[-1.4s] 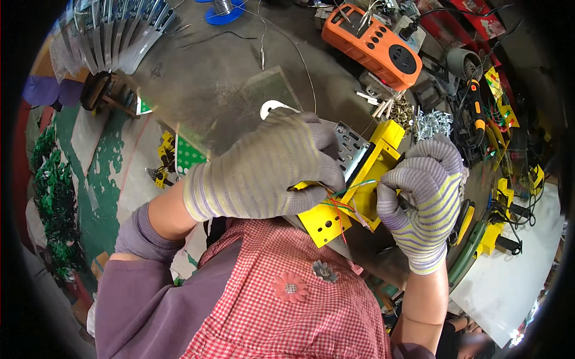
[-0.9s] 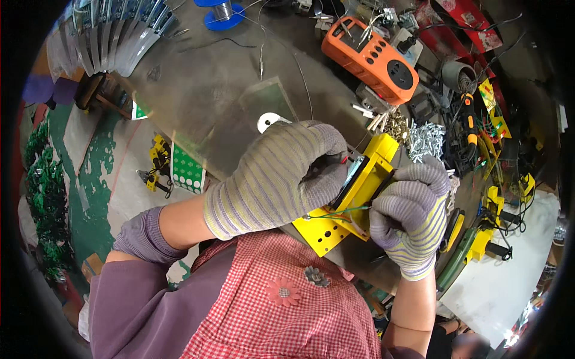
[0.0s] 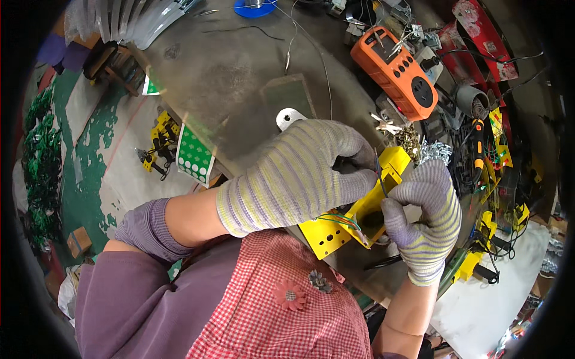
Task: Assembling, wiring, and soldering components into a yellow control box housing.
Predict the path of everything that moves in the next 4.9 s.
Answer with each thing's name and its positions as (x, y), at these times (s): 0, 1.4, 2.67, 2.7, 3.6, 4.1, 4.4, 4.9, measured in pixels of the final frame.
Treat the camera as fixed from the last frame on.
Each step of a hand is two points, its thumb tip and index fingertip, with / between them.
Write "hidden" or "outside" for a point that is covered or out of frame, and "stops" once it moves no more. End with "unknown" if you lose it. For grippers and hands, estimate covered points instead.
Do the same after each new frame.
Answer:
strand of solder wire: (325, 72) (325, 72) (325, 72) (325, 72) (325, 72) (325, 72) (325, 72) (298, 25)
left hand: (369, 180)/(364, 168) (378, 207)/(375, 187) (375, 188)/(370, 174) (375, 188)/(370, 175) (375, 203)/(375, 189) (366, 205)/(372, 192) (372, 219)/(374, 203) (326, 99)/(327, 90)
right hand: (383, 207)/(394, 201) (400, 199)/(406, 192) (381, 207)/(390, 198) (386, 205)/(396, 195) (400, 197)/(401, 207) (389, 218)/(384, 219) (409, 212)/(413, 210) (485, 148)/(490, 119)

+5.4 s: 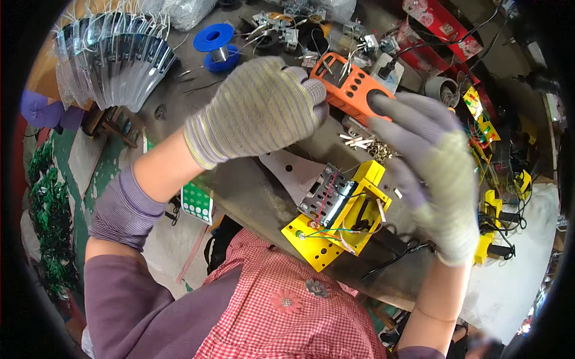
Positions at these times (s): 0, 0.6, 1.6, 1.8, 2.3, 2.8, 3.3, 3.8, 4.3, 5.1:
black and orange soldering iron: hidden hidden (505, 162) (502, 158) (437, 186) (430, 185) (429, 185) (435, 180) (483, 203) (444, 169)
strand of solder wire: hidden hidden (257, 60) (242, 85) (234, 109) (239, 109) (239, 109) (240, 108) (239, 113) (256, 138)
left hand: (294, 118)/(300, 108) (255, 46)/(250, 41) (323, 132)/(320, 128) (307, 154)/(322, 143) (322, 178)/(310, 169) (321, 188)/(318, 167) (310, 186)/(322, 171) (319, 179)/(312, 161) (307, 184)/(313, 172) (335, 219)/(344, 208)
right hand: (400, 158)/(389, 128) (373, 103)/(369, 101) (497, 146)/(501, 138) (520, 162)/(518, 154) (481, 179)/(464, 173) (472, 177)/(456, 172) (470, 181)/(454, 173) (475, 179)/(460, 169) (519, 201)/(501, 183) (488, 119)/(467, 110)

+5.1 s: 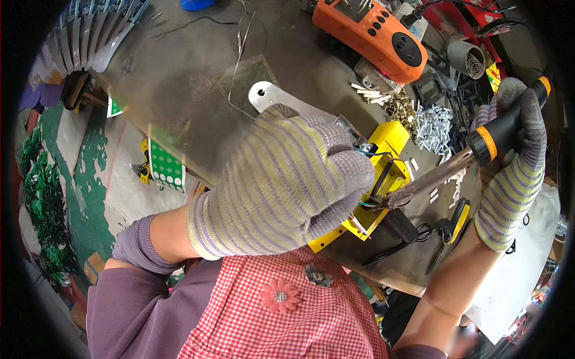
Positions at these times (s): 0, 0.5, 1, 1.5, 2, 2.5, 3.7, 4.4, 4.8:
black and orange soldering iron: (481, 146) (484, 152) (494, 207) (451, 202) (446, 203) (472, 211) (484, 100) stops
strand of solder wire: (233, 81) (240, 82) (217, 99) (238, 112) (236, 111) (206, 47) (207, 79) stops
left hand: (340, 193)/(354, 180) (357, 203)/(369, 191) (317, 235)/(328, 223) (326, 240)/(349, 226) (314, 246)/(345, 233) (296, 120)/(306, 119) (404, 207)/(381, 181) (360, 214)/(355, 191) (353, 205)/(348, 188)
right hand: (531, 101)/(505, 83) (532, 109)/(509, 89) (537, 180)/(519, 168) (495, 176)/(475, 169) (489, 177)/(470, 171) (509, 191)/(491, 185) (404, 171)/(411, 158) (404, 212)/(404, 199) (396, 201)/(410, 194)

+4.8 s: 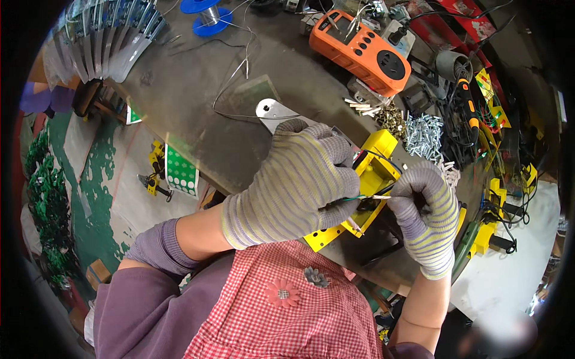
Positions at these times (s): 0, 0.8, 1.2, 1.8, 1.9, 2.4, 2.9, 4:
small white insulating sleeve: hidden hidden hidden hidden (449, 202) (423, 188) (390, 172) (335, 142)
left hand: (349, 205)/(343, 190) (351, 171)/(345, 158) (342, 186)/(352, 169) (331, 183)/(338, 167) (329, 178)/(334, 168) (337, 168)/(334, 161) (349, 189)/(348, 174) (316, 170)/(334, 118)
right hand: (388, 201)/(399, 193) (369, 231)/(366, 220) (362, 209)/(360, 195) (359, 185)/(370, 176) (361, 175)/(375, 167) (426, 199)/(428, 196) (393, 178)/(397, 167) (423, 212)/(441, 177)

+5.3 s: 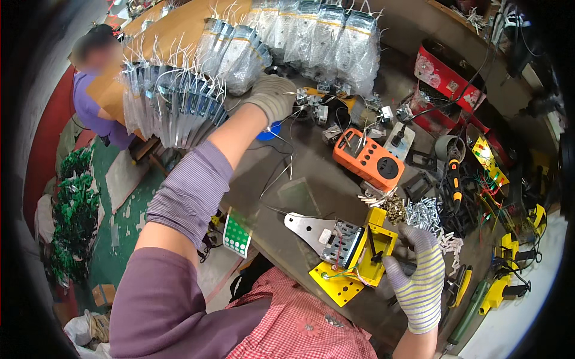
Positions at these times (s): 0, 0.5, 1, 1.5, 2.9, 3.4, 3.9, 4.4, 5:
metal thermostat with white leads: hidden hidden (284, 88) (268, 88) (391, 334) (366, 323) (403, 325) (397, 317) (400, 308)
left hand: (282, 103)/(282, 93) (288, 94)/(287, 90) (242, 44)/(238, 46) (238, 30)/(235, 32) (342, 228)/(346, 222) (336, 309)/(339, 290) (347, 260)/(356, 247) (345, 244)/(358, 236) (349, 242)/(355, 235)
right hand: (387, 264)/(403, 231) (391, 269)/(406, 243) (395, 277)/(407, 257) (391, 284)/(400, 265) (381, 333)/(375, 310) (360, 330)/(363, 317) (410, 333)/(407, 327) (409, 318)/(405, 309) (419, 301)/(412, 297)

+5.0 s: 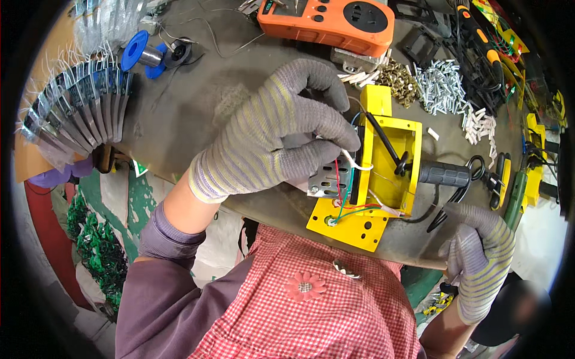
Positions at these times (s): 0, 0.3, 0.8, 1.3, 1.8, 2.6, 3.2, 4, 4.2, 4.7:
yellow control box housing with metal plate: (367, 169) (367, 169) (367, 169) (367, 169) (367, 169) (367, 169) (390, 173) (372, 208) (393, 182) (376, 205)
metal thermostat with white leads: (446, 250) (429, 239) (430, 238) hidden hidden (408, 217) (417, 205) (431, 193) (434, 189) (413, 181)
left hand: (341, 160)/(346, 145) (335, 158)/(341, 140) (333, 157)/(342, 143) (328, 155)/(338, 143) (327, 151)/(337, 138) (308, 118)/(323, 105) (358, 215)/(381, 179) (356, 227)/(385, 199) (360, 222)/(387, 199) (362, 228)/(381, 204)
right hand: (466, 223)/(454, 214) (444, 216)/(432, 200) (443, 217)/(431, 201) (396, 214)/(403, 201) (377, 180)/(378, 166) (415, 219)/(418, 208) (433, 212)/(426, 197) (399, 172)/(391, 143) (423, 216)/(452, 163) (401, 204)/(413, 161)

